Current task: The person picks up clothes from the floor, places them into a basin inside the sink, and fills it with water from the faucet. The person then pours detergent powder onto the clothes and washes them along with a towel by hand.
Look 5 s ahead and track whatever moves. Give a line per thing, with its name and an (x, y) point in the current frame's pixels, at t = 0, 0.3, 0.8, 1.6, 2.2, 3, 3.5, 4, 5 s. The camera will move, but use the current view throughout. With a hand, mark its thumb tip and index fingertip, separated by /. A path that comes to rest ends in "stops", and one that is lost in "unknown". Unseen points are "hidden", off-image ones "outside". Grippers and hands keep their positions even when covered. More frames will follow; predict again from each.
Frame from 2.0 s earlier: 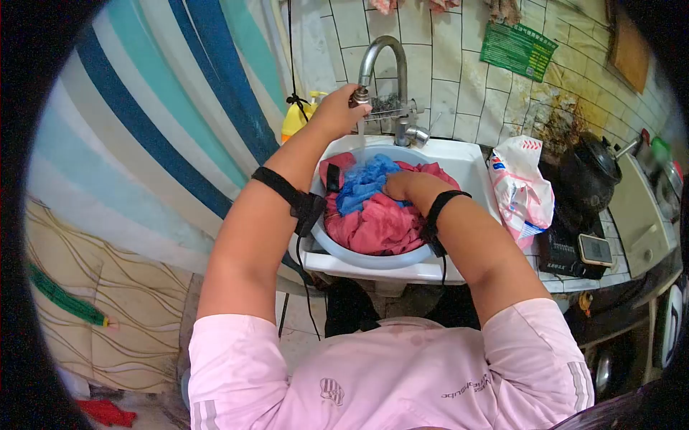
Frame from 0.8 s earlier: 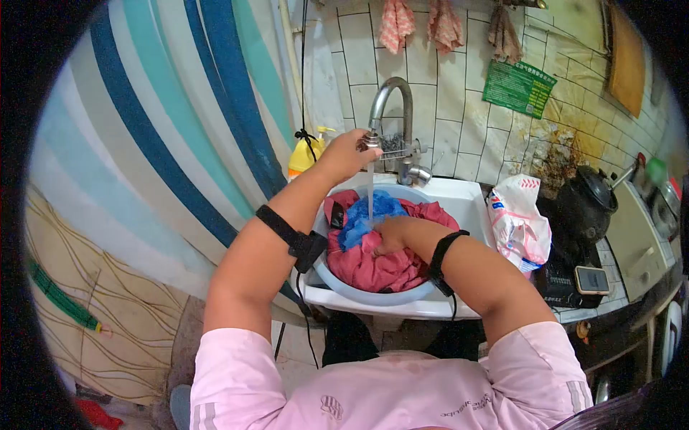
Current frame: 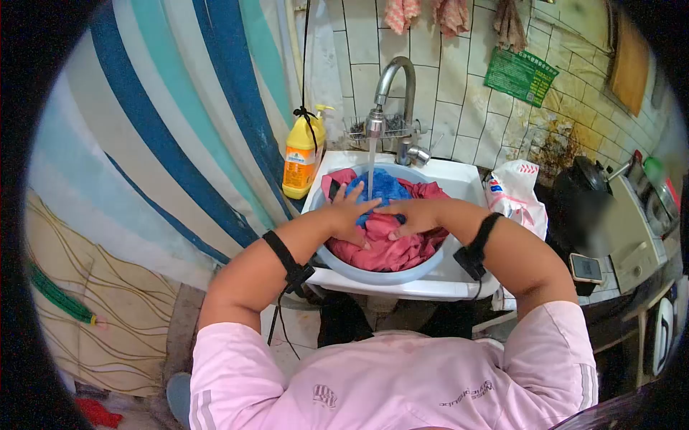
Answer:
chrome gooseneck faucet: (394, 67) (394, 67) (394, 67) (394, 66) (407, 69) (408, 68) (409, 69) (398, 87) (398, 87)
left hand: (364, 248)/(379, 199) (371, 254)/(391, 210) (379, 246)/(393, 216) (382, 246)/(390, 217) (381, 252)/(393, 230) (381, 250)/(391, 231) (387, 215)/(387, 204) (374, 194)/(368, 187) (423, 225)/(423, 215)
right hand: (392, 239)/(378, 210) (406, 254)/(400, 243) (402, 255)/(398, 246) (361, 122)/(375, 116) (382, 129)/(394, 129) (390, 132)/(398, 122) (391, 138)/(398, 127) (423, 223)/(426, 213) (421, 229)/(416, 222)

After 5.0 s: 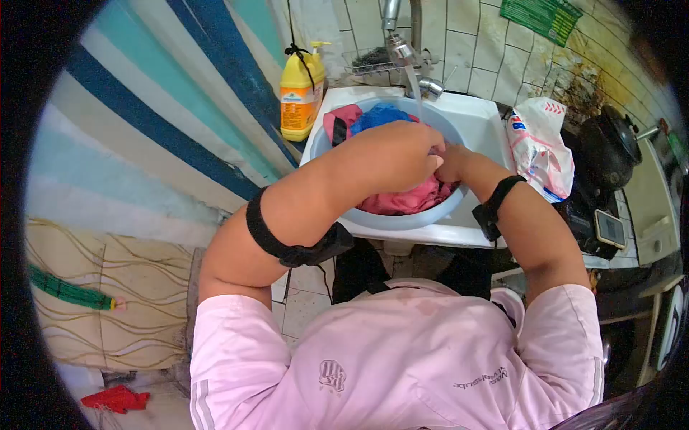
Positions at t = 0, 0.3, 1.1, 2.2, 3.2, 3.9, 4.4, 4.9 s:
pink-red garment: (407, 197) (421, 186) (416, 188) (418, 187) (413, 187) (390, 185) stops
left hand: (437, 161)/(436, 149) (413, 179)/(409, 167) (396, 196)/(391, 181) (396, 200)/(398, 178) (395, 202)/(397, 179) (333, 316)/(338, 308) (351, 308)/(354, 305) (343, 287)/(341, 286)
right hand: (436, 167)/(431, 160) (468, 136)/(453, 121) (482, 141)/(470, 121) (504, 268)/(516, 271) (461, 271)/(464, 274) (469, 289)/(466, 284) (460, 292)/(456, 288) (436, 294)/(434, 290)

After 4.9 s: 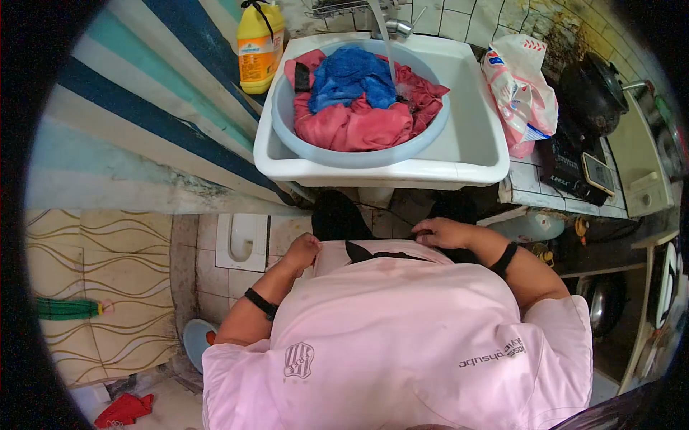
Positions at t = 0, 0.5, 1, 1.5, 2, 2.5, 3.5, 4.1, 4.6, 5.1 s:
left hand: (320, 243)/(319, 243) (355, 235)/(360, 230) (425, 234)/(423, 237) (455, 220)/(454, 224) (443, 243)/(455, 239) (412, 245)/(406, 245) (445, 233)/(447, 240) (441, 273)/(444, 271) (436, 270)/(433, 268) (429, 237)/(425, 239)
right hand: (420, 240)/(418, 237) (425, 244)/(420, 240) (444, 237)/(446, 231) (454, 179)/(466, 194) (457, 127)/(467, 147) (483, 124)/(488, 144) (451, 147)/(459, 163) (451, 149)/(458, 164) (456, 152)/(465, 167) (443, 231)/(439, 224)

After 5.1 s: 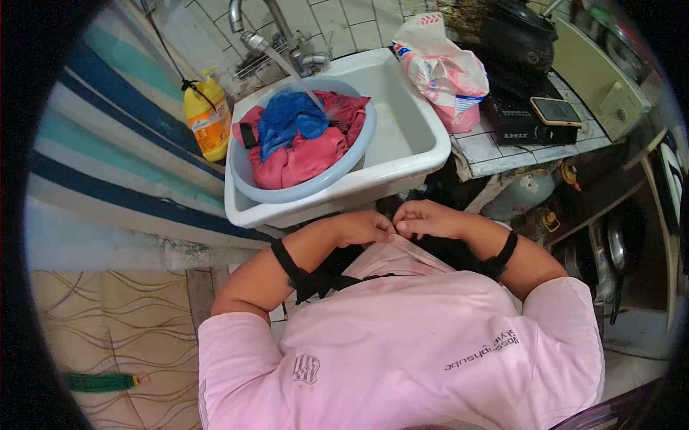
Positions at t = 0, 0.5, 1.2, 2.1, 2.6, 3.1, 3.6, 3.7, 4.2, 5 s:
left hand: (394, 238)/(393, 241) (412, 170)/(410, 177) (423, 146)/(418, 154) (394, 136)/(392, 144) (283, 155)/(279, 158) (276, 150)/(271, 130) (290, 160)/(294, 118) (290, 159)/(296, 119) (280, 165)/(297, 129) (284, 160)/(289, 131)
right hand: (400, 228)/(398, 223) (386, 236)/(384, 239) (393, 266)/(381, 259) (398, 251)/(390, 248) (386, 241)/(380, 239) (413, 223)/(405, 224) (362, 125)/(351, 116) (343, 130)/(325, 109) (353, 146)/(319, 120) (295, 77)/(285, 66)

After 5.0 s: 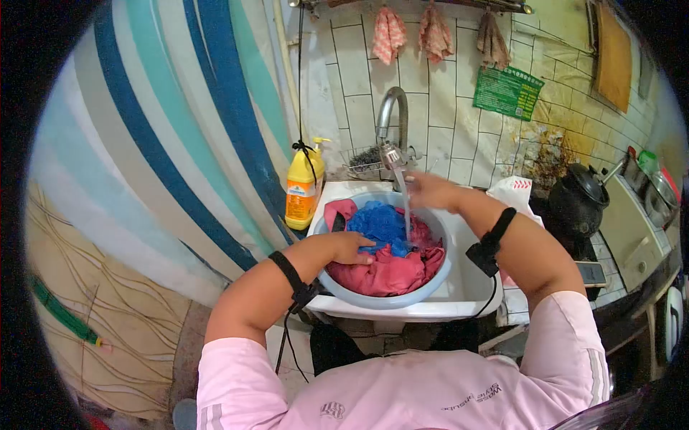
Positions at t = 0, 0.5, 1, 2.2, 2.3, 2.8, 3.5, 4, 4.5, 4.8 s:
blue towel: (382, 227) (382, 227) (382, 227) (382, 227) (382, 227) (382, 227) (377, 231) (369, 238) (377, 248) (384, 250)
pink-red garment: (388, 273) (388, 273) (388, 274) (389, 273) (389, 274) (389, 274) (389, 275) (389, 275) (372, 279) (367, 275)
left hand: (367, 266)/(376, 239) (360, 280)/(367, 256) (360, 277)/(365, 261) (360, 278)/(366, 259) (360, 278)/(368, 257) (362, 277)/(367, 259) (361, 278)/(367, 260) (362, 276)/(370, 264) (357, 270)/(353, 264) (342, 224)/(342, 208)
right hand: (410, 204)/(401, 185) (362, 156)/(374, 148) (354, 157)/(369, 143) (352, 157)/(366, 139) (352, 156)/(366, 138) (361, 170)/(370, 150) (378, 223)/(384, 203) (377, 231)/(365, 219) (410, 267)/(392, 259) (421, 272)/(408, 252)

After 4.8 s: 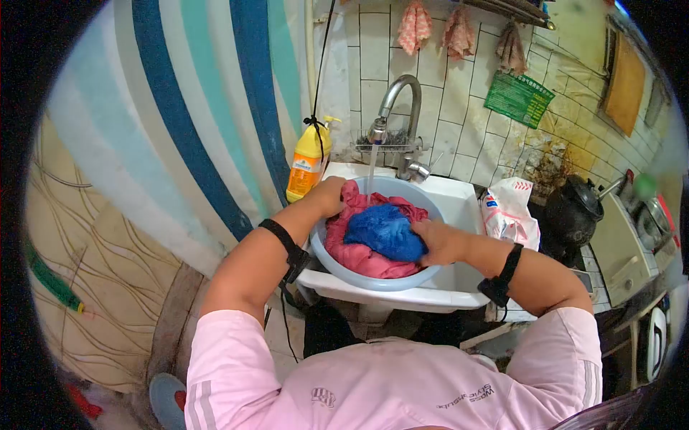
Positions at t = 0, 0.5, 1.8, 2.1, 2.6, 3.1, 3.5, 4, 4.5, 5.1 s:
white and pink detergent bag: (510, 215) (510, 215) (500, 228) (499, 229) (502, 227) (502, 203) stops
left hand: (345, 203)/(347, 187) (354, 221)/(354, 211) (382, 226)/(383, 217) (385, 226)/(386, 216) (385, 227)/(386, 216) (346, 236)/(351, 207) (338, 232)/(339, 209) stops
right hand: (421, 257)/(409, 236) (403, 261)/(397, 248) (489, 245)/(486, 241) (489, 244)/(485, 240) (498, 234)/(491, 224) (527, 222)/(523, 221) (416, 197)/(413, 196) (413, 204)/(405, 204) (378, 174)/(377, 172) (365, 176)/(362, 178)

